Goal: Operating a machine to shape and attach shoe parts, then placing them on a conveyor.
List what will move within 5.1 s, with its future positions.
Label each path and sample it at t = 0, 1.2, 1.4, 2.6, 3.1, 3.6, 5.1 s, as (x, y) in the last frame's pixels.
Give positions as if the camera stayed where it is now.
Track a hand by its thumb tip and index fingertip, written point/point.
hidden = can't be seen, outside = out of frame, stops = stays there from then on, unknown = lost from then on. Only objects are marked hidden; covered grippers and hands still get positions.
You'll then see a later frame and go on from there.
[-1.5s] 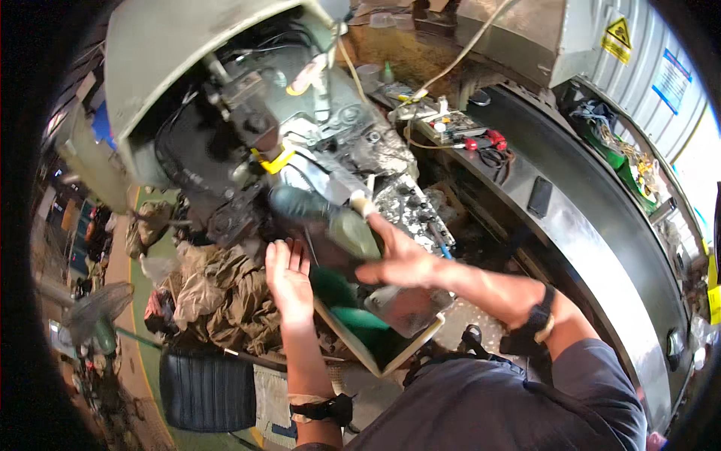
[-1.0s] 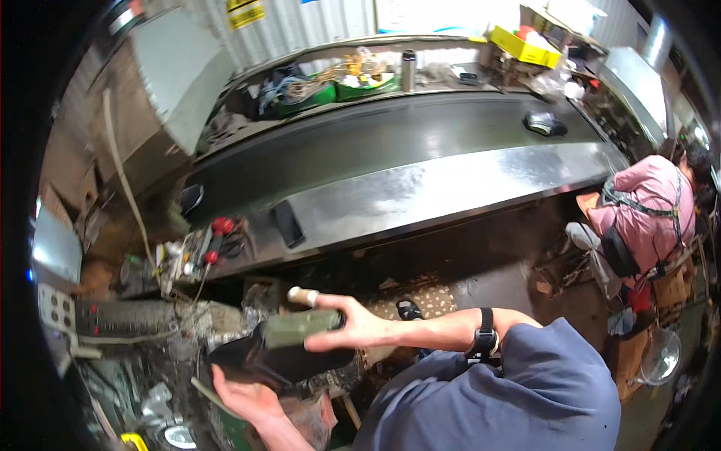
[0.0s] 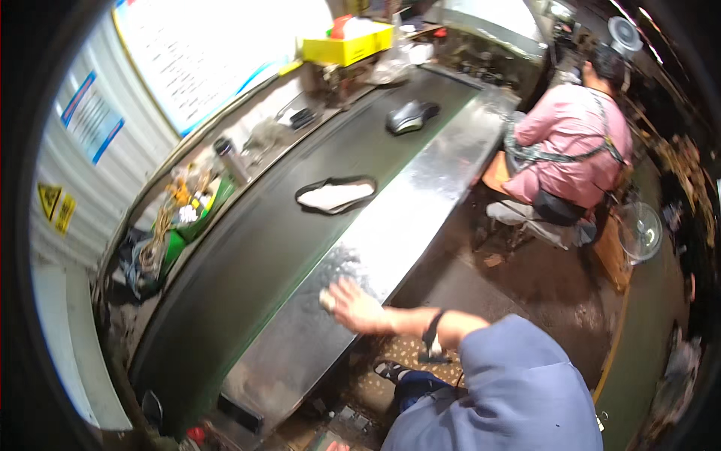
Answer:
left hand: (343, 445)/(336, 441) outside (439, 447)/(442, 450) (365, 417)/(366, 418) stops
right hand: (341, 308)/(331, 289) (358, 331)/(341, 316) (343, 322)/(328, 309) unknown

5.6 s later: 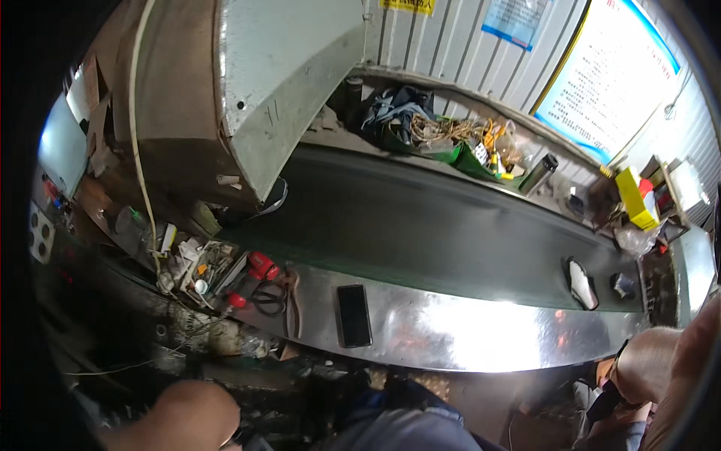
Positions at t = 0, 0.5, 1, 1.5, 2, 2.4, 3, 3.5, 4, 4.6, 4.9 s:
black leather shoe upper: (268, 197) (277, 202) (342, 258) (424, 291) (450, 302) (463, 318) (417, 333) (422, 358) (402, 393) outside outside
green shoe last: hidden hidden hidden hidden (369, 262) (404, 327) (429, 364) (435, 384) (428, 427) outside outside
right hand: (646, 312)/(697, 270) (618, 259)/(664, 183) (368, 275)/(384, 270) (456, 316)/(460, 304) (486, 326)/(475, 318) (501, 347)/(496, 335) (421, 383)/(444, 360) (432, 403)/(448, 376) (420, 381)/(417, 362) outside outside

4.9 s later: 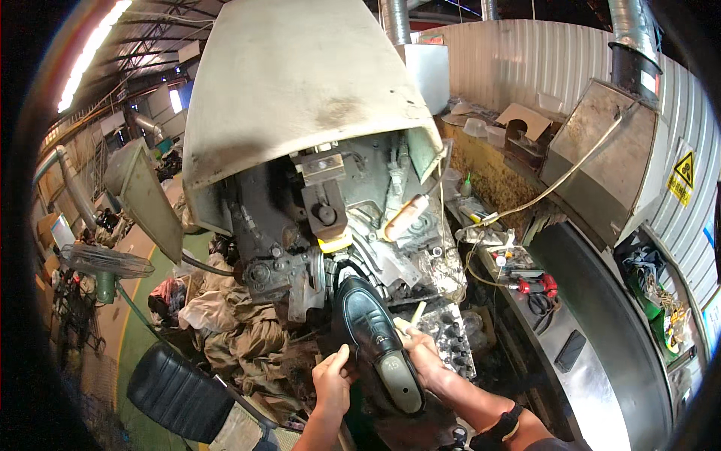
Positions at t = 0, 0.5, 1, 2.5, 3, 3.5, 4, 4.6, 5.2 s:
black leather shoe upper: (368, 327) (363, 302) (366, 312) (366, 313) (365, 312) (366, 309) (365, 306) (344, 310) (351, 308)
green shoe last: (398, 378) (387, 349) (393, 360) (393, 363) (392, 363) (389, 352) (379, 333) (357, 336) (359, 336)
left hand: (341, 346)/(350, 351) (337, 321)/(345, 324) (343, 327)/(348, 335) (340, 330)/(350, 328) (334, 438)/(336, 436) (314, 414)/(312, 410) (404, 334)/(351, 316) (379, 344)/(333, 322) (381, 345)/(337, 322)
right hand: (395, 334)/(391, 322) (387, 315)/(386, 303) (389, 311)/(394, 305) (392, 310)/(397, 306) (399, 324)/(387, 325) (398, 322)/(388, 324) (428, 359)/(433, 346) (413, 361)/(416, 346) (416, 359)/(420, 346)

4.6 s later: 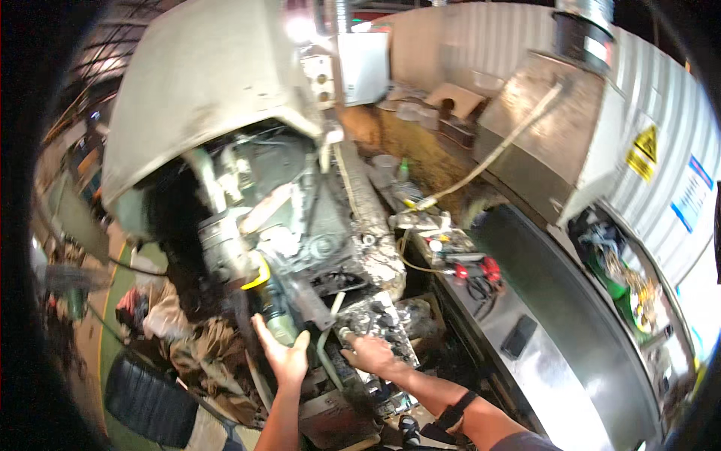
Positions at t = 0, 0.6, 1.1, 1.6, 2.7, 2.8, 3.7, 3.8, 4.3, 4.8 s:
black leather shoe upper: (268, 302) (274, 300) (276, 302) (277, 300) (265, 323) (278, 354) (513, 395) (552, 392) (619, 425) (624, 427)
green shoe last: (282, 328) (282, 328) (290, 329) (289, 325) (303, 355) (323, 399) (536, 396) (573, 393) (620, 427) (624, 429)
left hand: (304, 336)/(260, 315) (305, 337)/(263, 314) (311, 333)/(263, 312) (312, 334)/(293, 306) (248, 339)/(245, 327) (267, 337)/(261, 312) (493, 344)/(490, 350) (525, 376)/(519, 366) (543, 394)/(550, 384) (533, 312)/(531, 310)
right hand: (344, 353)/(348, 337) (346, 350)/(351, 337) (354, 348)/(358, 338) (360, 342)/(363, 334) (295, 393)/(319, 329) (325, 424)/(336, 348) (528, 415)/(544, 391) (572, 407)/(572, 398) (625, 440)/(630, 445) (555, 401)/(562, 391)

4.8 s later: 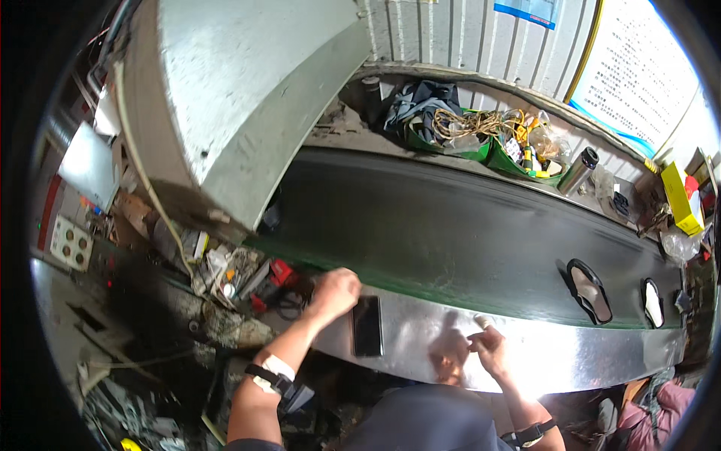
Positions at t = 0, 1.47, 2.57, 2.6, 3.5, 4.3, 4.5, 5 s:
black leather shoe upper: (270, 212) (476, 313) (438, 350) (438, 351) (443, 354) (286, 433) (241, 438) (212, 413)
green shoe last: hidden (347, 222) (431, 302) (434, 302) (462, 394) outside outside outside
left hand: (358, 285)/(354, 282) (331, 253)/(339, 232) (429, 301)/(444, 312) (429, 302)/(439, 311) (441, 322)/(424, 320) outside outside outside
right hand: (474, 341)/(476, 322) (508, 339)/(494, 330) (467, 407)/(472, 387) (459, 411)/(460, 395) (456, 411)/(476, 381) outside/(275, 446) outside/(231, 450) (199, 438)/(200, 438)

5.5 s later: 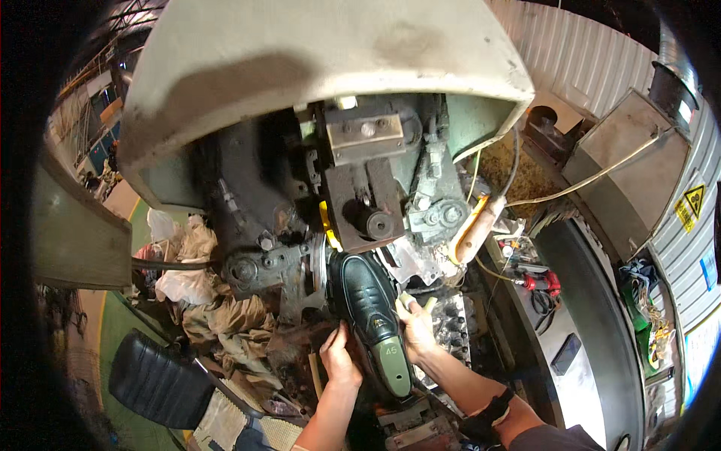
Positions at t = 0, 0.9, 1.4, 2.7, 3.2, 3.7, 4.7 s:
green shoe last: (390, 364) (391, 369) (392, 373) (387, 373) (390, 375) (389, 367) (385, 349)
left hand: (342, 318)/(350, 316) (340, 322)/(356, 316) (341, 327)/(352, 323) (336, 325)/(348, 325) (339, 325)/(350, 321) (345, 331)/(364, 322) (414, 354)/(357, 325)
right hand: (399, 300)/(398, 294) (400, 304)/(389, 296) (399, 314)/(404, 301) (395, 309)/(399, 297) (403, 309)/(398, 304) (405, 318)/(380, 323) (438, 354)/(443, 346)

